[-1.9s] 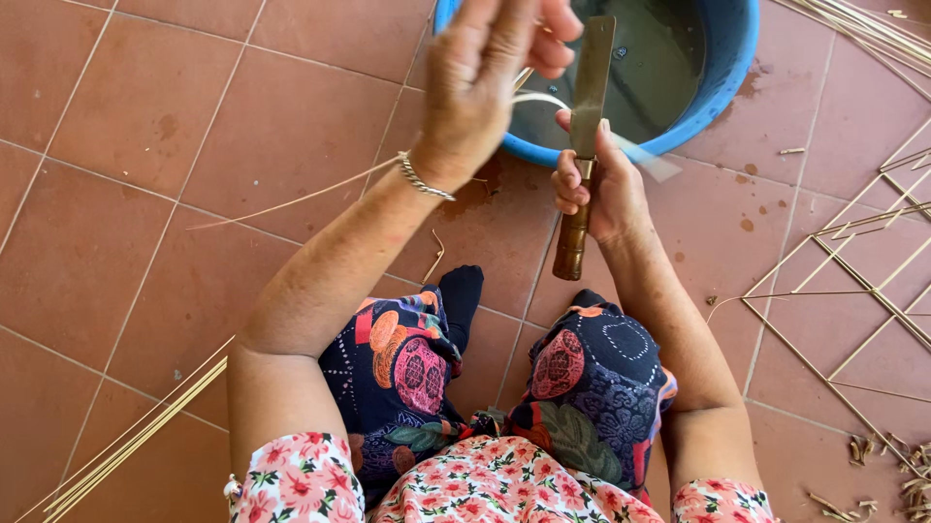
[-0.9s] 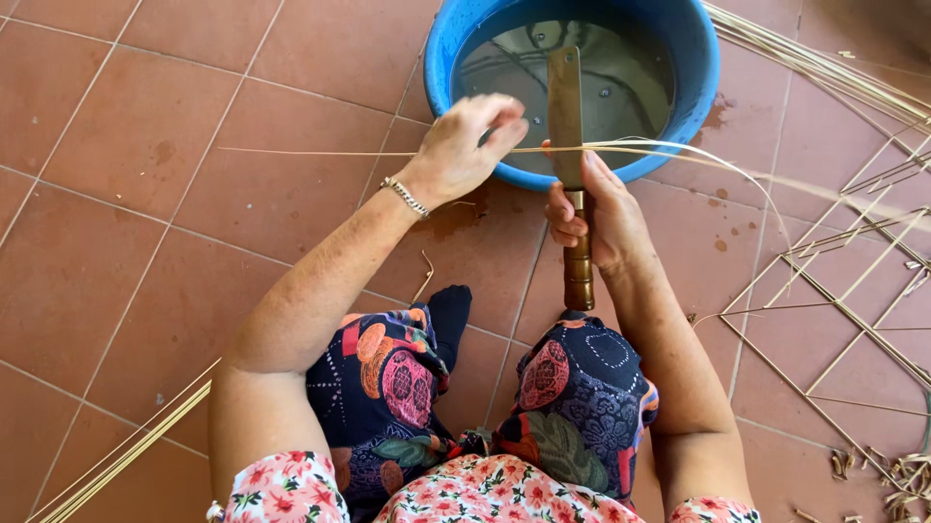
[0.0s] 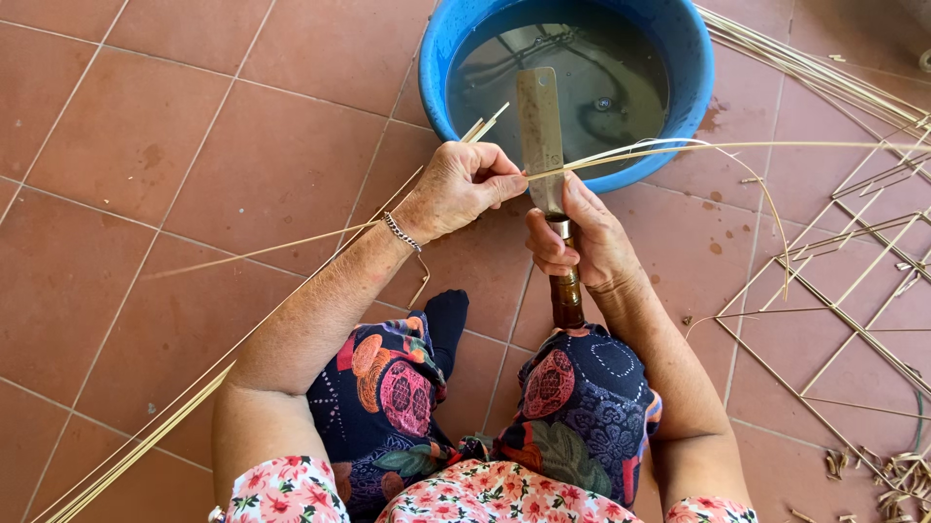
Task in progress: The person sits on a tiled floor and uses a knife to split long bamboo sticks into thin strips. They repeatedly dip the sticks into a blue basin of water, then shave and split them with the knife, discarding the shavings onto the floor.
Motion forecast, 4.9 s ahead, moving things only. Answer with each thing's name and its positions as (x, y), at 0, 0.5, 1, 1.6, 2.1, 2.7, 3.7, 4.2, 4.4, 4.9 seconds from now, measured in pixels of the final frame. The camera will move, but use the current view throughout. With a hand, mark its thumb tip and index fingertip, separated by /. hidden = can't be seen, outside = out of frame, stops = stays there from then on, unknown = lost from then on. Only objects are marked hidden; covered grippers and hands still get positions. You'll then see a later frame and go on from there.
cleaver knife with wooden handle: (550, 196) (555, 200) (582, 190) (588, 192) (551, 204) (545, 202) (573, 193) (541, 206) (575, 191) (557, 200)
long thin bamboo strip: (545, 174) (543, 183) (536, 173) (538, 178) (558, 186) (564, 182) (594, 165) (603, 164) (624, 155) (657, 165)
left hand: (525, 182)/(516, 186) (522, 187)/(511, 193) (500, 185)/(492, 191) (497, 184)/(491, 187) (523, 191)/(516, 192) (517, 185)/(497, 190) (504, 185)/(495, 187) (519, 186)/(508, 188) (489, 176)/(478, 178) (501, 189)/(493, 186)
right hand: (576, 176)/(531, 176) (579, 184)/(522, 178) (611, 173)/(551, 165) (623, 176)/(567, 164) (581, 187)/(544, 191) (573, 182)/(525, 185) (597, 176)/(548, 172) (569, 186)/(530, 183) (603, 171)/(555, 161) (584, 182)/(538, 177)

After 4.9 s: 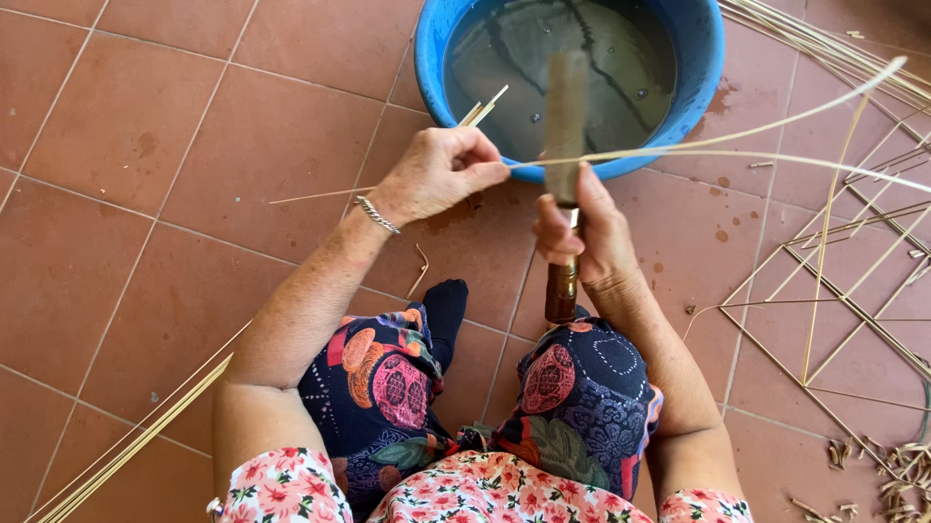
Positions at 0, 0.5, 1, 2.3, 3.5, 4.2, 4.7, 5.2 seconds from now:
cleaver knife with wooden handle: (563, 186) (547, 192) (538, 191) (491, 260) (624, 252) (640, 244) (656, 258) (677, 242)
long thin bamboo strip: (669, 148) (683, 133) (702, 105) hidden (495, 254) (537, 231) (564, 229) (576, 201)
long thin bamboo strip: (727, 154) (726, 149) (730, 147) hidden (518, 269) (540, 258) stops
left hand: (504, 174)/(497, 171) (512, 174)/(506, 174) (516, 171)/(507, 170) (567, 49)/(551, 58) (197, 337)/(192, 332) (303, 222)/(308, 204) (561, 239)/(562, 229) (591, 199)/(589, 197)
right hand: (591, 167)/(543, 161) (578, 170)/(538, 167) (564, 171)/(531, 170) (476, 249)/(469, 247) (637, 237)/(623, 247) (658, 223)/(637, 226) (679, 247)/(654, 240) (704, 229)/(678, 214)

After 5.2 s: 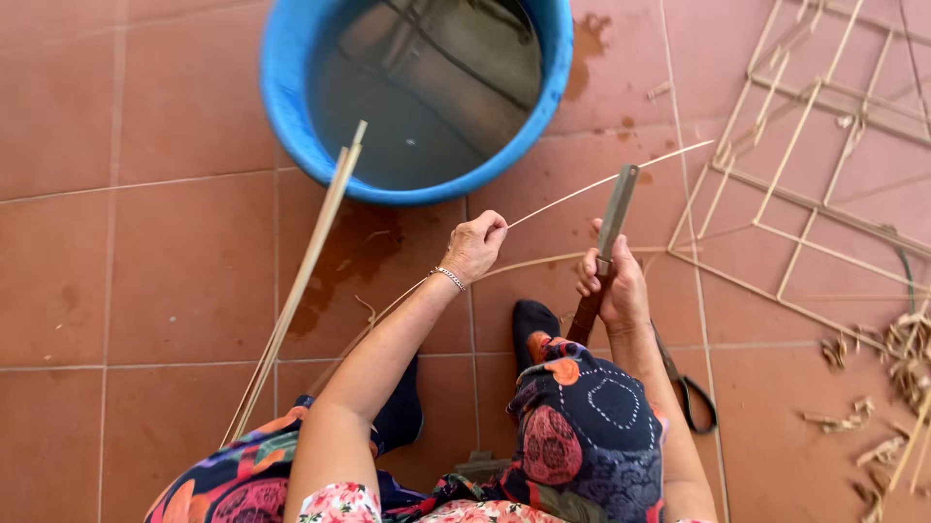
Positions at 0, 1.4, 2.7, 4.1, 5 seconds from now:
cleaver knife with wooden handle: (604, 254) (130, 438) (204, 365) (179, 376) (177, 386)
long thin bamboo strip: (487, 240) outside outside outside outside
left hand: (502, 229)/(500, 228) (111, 300)/(147, 262) (188, 285)/(199, 276) (157, 327)/(163, 318) (158, 334)/(174, 329)
right hand: (626, 234)/(596, 221) (67, 449)/(37, 358) (170, 350)/(153, 323) (161, 376)/(136, 334) (169, 377)/(145, 358)

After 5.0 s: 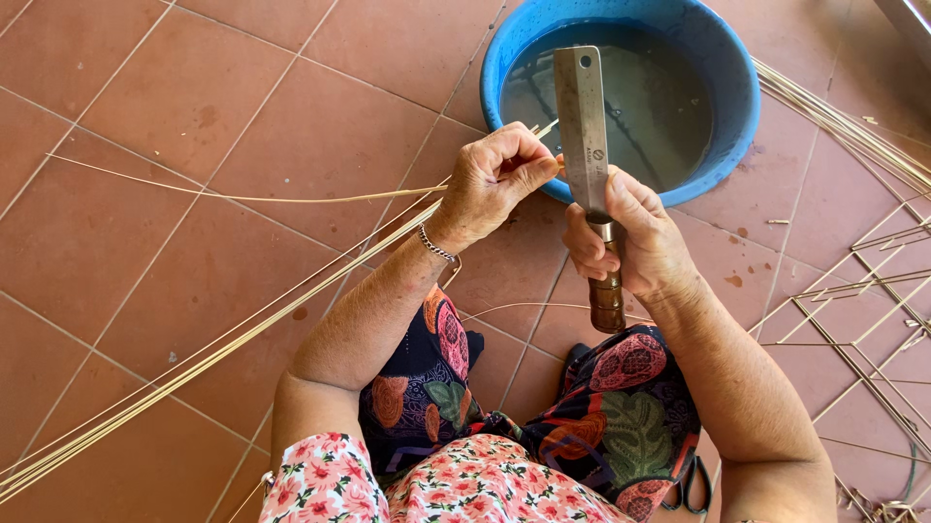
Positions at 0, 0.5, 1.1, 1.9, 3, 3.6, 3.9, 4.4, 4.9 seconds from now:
cleaver knife with wooden handle: (591, 189) (586, 188) (594, 196) (602, 197) (609, 185) (609, 189) (620, 238) (602, 440) (619, 401)
long thin bamboo strip: (313, 200) (314, 202) (301, 219) (313, 230) (354, 202) (360, 207) (401, 189) (486, 170) (504, 178)
left hand: (557, 165)/(545, 171) (557, 167)/(546, 172) (550, 169)/(539, 175) (548, 178)/(541, 181) (544, 180)/(540, 177) (547, 184)/(542, 184) (559, 230)/(551, 222) (570, 396)/(582, 376) (573, 409)/(589, 389)
right hand: (621, 176)/(569, 169) (613, 174)/(576, 179) (619, 171)/(559, 169) (628, 171)/(556, 170) (643, 173)/(563, 166) (638, 186)/(571, 175) (659, 242)/(606, 239) (670, 419)/(600, 443) (683, 423)/(616, 460)

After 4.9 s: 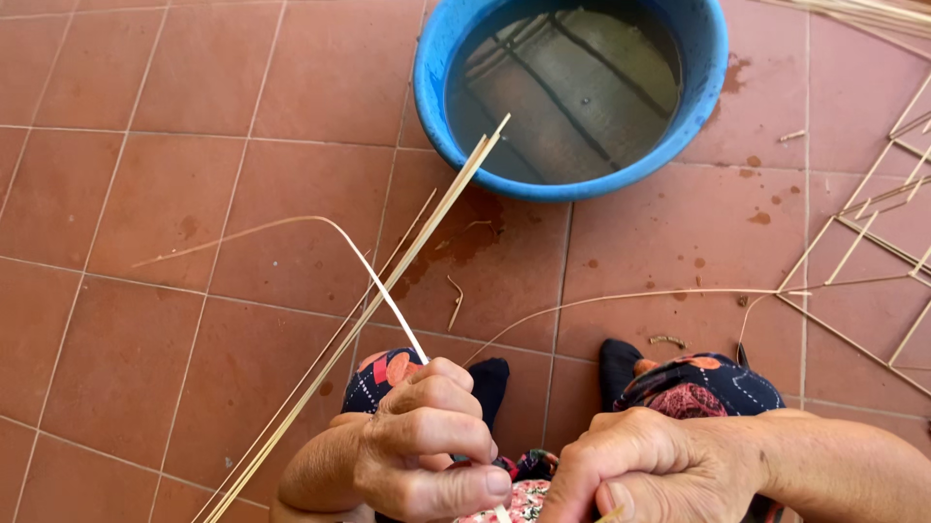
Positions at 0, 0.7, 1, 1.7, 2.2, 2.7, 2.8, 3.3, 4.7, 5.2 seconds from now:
cleaver knife with wooden handle: (562, 465) (573, 398) (561, 268) (531, 188) (579, 140) (498, 276) (493, 281) (501, 227) (492, 209) (502, 279)
long thin bamboo strip: (364, 261) (353, 265) (360, 296) (394, 285) (421, 266) (422, 253) (426, 265) (436, 260) (434, 187) (399, 314)
left hand: (504, 498)/(504, 484) (522, 508)/(508, 470) (507, 460)/(490, 409) (442, 382)/(444, 349) (430, 283)/(431, 290) (450, 260)/(436, 252) (448, 270)/(435, 259) (416, 232)/(436, 262) (434, 182)/(431, 180) (415, 333)/(406, 330)
right hand: (618, 499)/outside (632, 385)/(555, 411) (602, 263)/(531, 280) (539, 151)/(503, 169) (601, 84)/(557, 97) (531, 283)/(479, 235) (519, 276)/(470, 260) (511, 189)/(464, 216) (509, 172)/(459, 178) (536, 278)/(467, 285)

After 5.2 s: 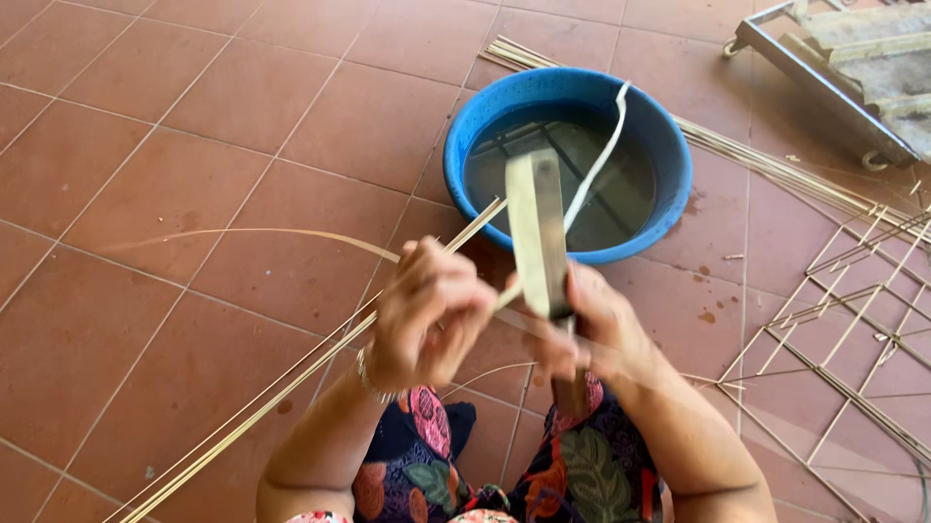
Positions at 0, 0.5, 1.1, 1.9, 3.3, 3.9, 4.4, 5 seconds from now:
cleaver knife with wooden handle: (550, 283) (502, 519) (568, 307) (535, 248) (594, 214) (528, 249) (534, 241) (560, 233)
long thin bamboo strip: (473, 291) (313, 395) (486, 398) (492, 351) (474, 257) (485, 240) stops
left hand: (488, 302)/(483, 297) outside/(397, 519) (472, 406)/(471, 377) (492, 377)/(484, 355) (462, 255)/(457, 277) (473, 247)/(470, 243) stops
right hand: (580, 281)/(517, 289) (565, 489)/outside (597, 336)/(526, 343) (556, 234)/(506, 243) (619, 174)/(584, 178) (548, 224)/(498, 227) (547, 206)/(502, 216) (578, 195)/(539, 202)

